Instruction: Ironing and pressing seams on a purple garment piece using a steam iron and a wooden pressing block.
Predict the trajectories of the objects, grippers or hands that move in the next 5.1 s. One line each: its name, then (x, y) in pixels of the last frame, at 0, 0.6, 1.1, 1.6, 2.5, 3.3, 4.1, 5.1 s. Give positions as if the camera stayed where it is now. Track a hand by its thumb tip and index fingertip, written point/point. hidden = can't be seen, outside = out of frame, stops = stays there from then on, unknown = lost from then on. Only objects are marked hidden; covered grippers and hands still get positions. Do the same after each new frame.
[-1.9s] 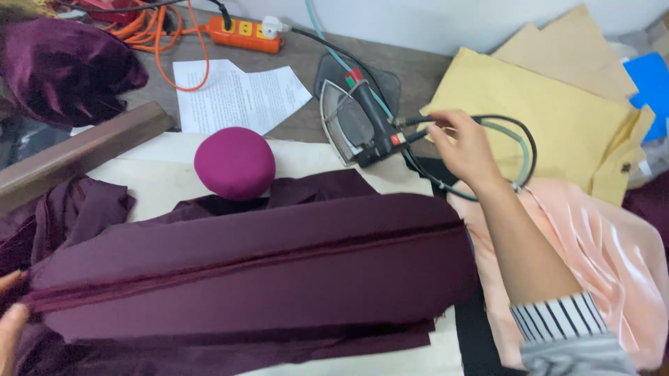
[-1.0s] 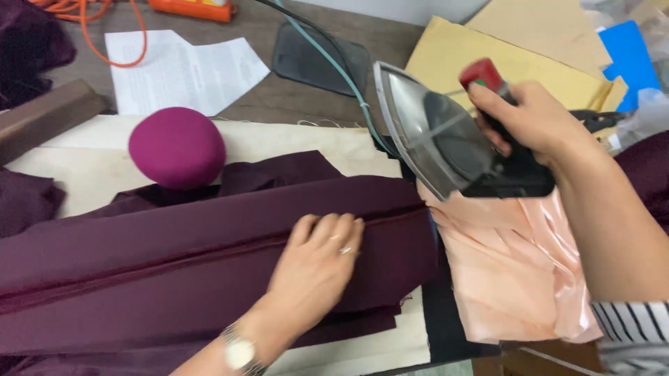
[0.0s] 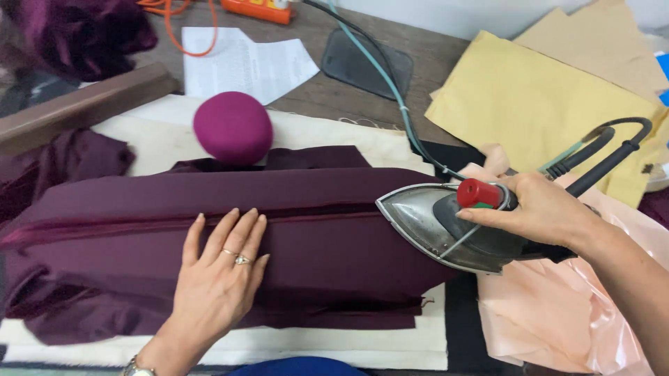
steam iron with black handle and red knob: (460, 223) (336, 227) (168, 243) (29, 254) (469, 241) (352, 83) (341, 84) (341, 84)
long wooden pressing block: (84, 108) (84, 108) (84, 108) (84, 108) (84, 108) (84, 108) (77, 105) (327, 190)
left hand: (267, 254)/(264, 216) (129, 260)/(114, 224) (37, 266)/(21, 233) outside (30, 251)/(20, 216) (44, 304)/(40, 270) (110, 122)/(91, 94) (336, 221)/(341, 180)
right hand: (462, 214)/(503, 222) (334, 218)/(396, 209) (151, 234)/(224, 221) outside/(56, 218) (467, 207)/(503, 222) (346, 51)/(357, 65) (417, 116)/(418, 118) (467, 163)/(459, 170)

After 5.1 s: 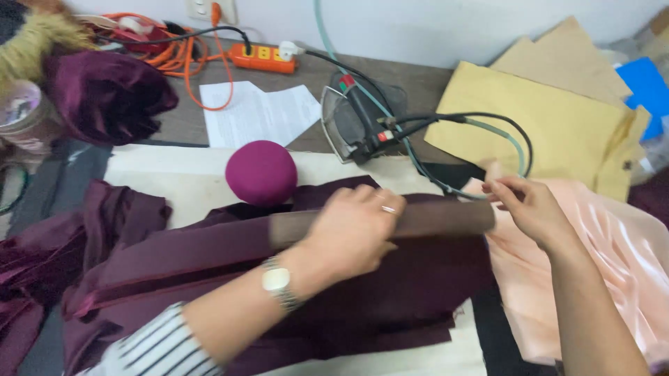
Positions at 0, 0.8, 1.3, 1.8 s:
long wooden pressing block: (382, 223) (108, 178) (106, 169) (106, 169)
purple garment piece with seam: (261, 287) (261, 287) (239, 263) (251, 250)
left hand: (389, 250)/(391, 213) (136, 188)/(117, 163) (216, 214)/(200, 196) (200, 189)/(194, 190)
right hand: (492, 183)/(483, 190) (420, 193)/(419, 205) unknown

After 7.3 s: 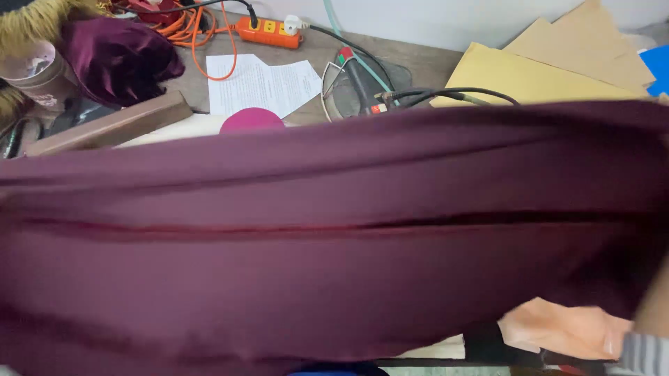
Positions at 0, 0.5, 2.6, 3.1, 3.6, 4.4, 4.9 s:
purple garment piece with seam: (324, 235) (301, 257) (256, 241) (309, 249) (293, 253) (309, 250) (289, 242)
left hand: (54, 198)/(41, 191) (102, 200)/(107, 217) (90, 205)/(95, 215) (84, 210)/(85, 216) (55, 180)/(50, 187) (78, 180)/(66, 171) (90, 248)/(86, 229)
right hand: (633, 162)/(623, 146) (473, 180)/(464, 164) unknown

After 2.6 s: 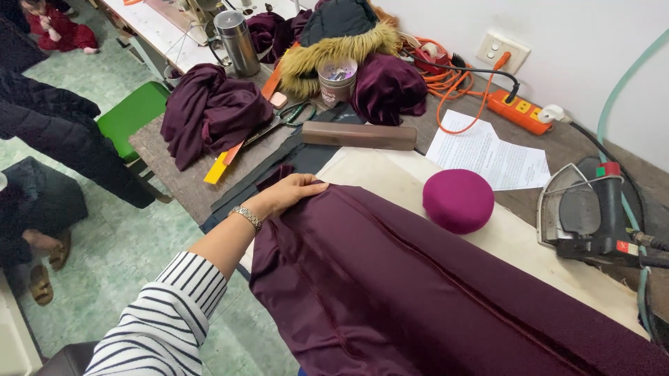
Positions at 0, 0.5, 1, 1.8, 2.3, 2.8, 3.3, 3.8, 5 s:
purple garment piece with seam: (418, 292) (455, 333) (457, 331) (447, 330) (447, 317) (454, 322) (455, 321) (463, 348) (462, 346)
left hand: (331, 187)/(325, 194) (320, 185)/(317, 189) (315, 156)/(309, 158) (324, 161)/(320, 152) (314, 216)/(317, 201) (301, 213)/(313, 204) (309, 230)/(315, 203) (295, 240)/(304, 216) (321, 199)/(338, 198)

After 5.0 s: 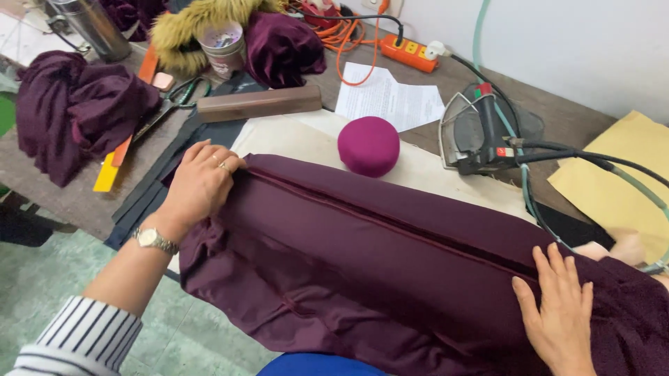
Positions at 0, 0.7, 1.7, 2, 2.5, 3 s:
purple garment piece with seam: (382, 266) (384, 251) (378, 265) (386, 266) stops
left hand: (227, 172)/(244, 166) (225, 164)/(234, 161) (239, 154)/(241, 152) (256, 159)/(258, 148) (391, 319)/(414, 295) (350, 273)/(367, 239)
right hand: (519, 283)/(536, 249) (519, 279)/(539, 247) (516, 284)/(535, 250) (523, 279)/(541, 246) (603, 290)/(595, 272) (582, 285)/(577, 274)

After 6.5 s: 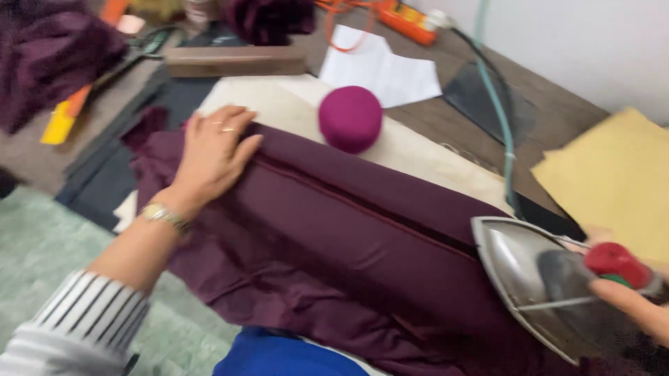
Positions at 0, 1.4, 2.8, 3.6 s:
steam iron with black handle and red knob: (559, 292) (302, 178) (344, 219) (614, 315)
long wooden pressing block: (236, 61) (236, 61) (229, 62) (254, 69)
left hand: (258, 140)/(255, 115) (203, 156)/(205, 128) (219, 94)/(221, 82) (227, 99)/(224, 63)
right hand: (596, 285)/(605, 273) (354, 199)/(406, 211) (412, 251)/(429, 247) (606, 244)/(600, 259)

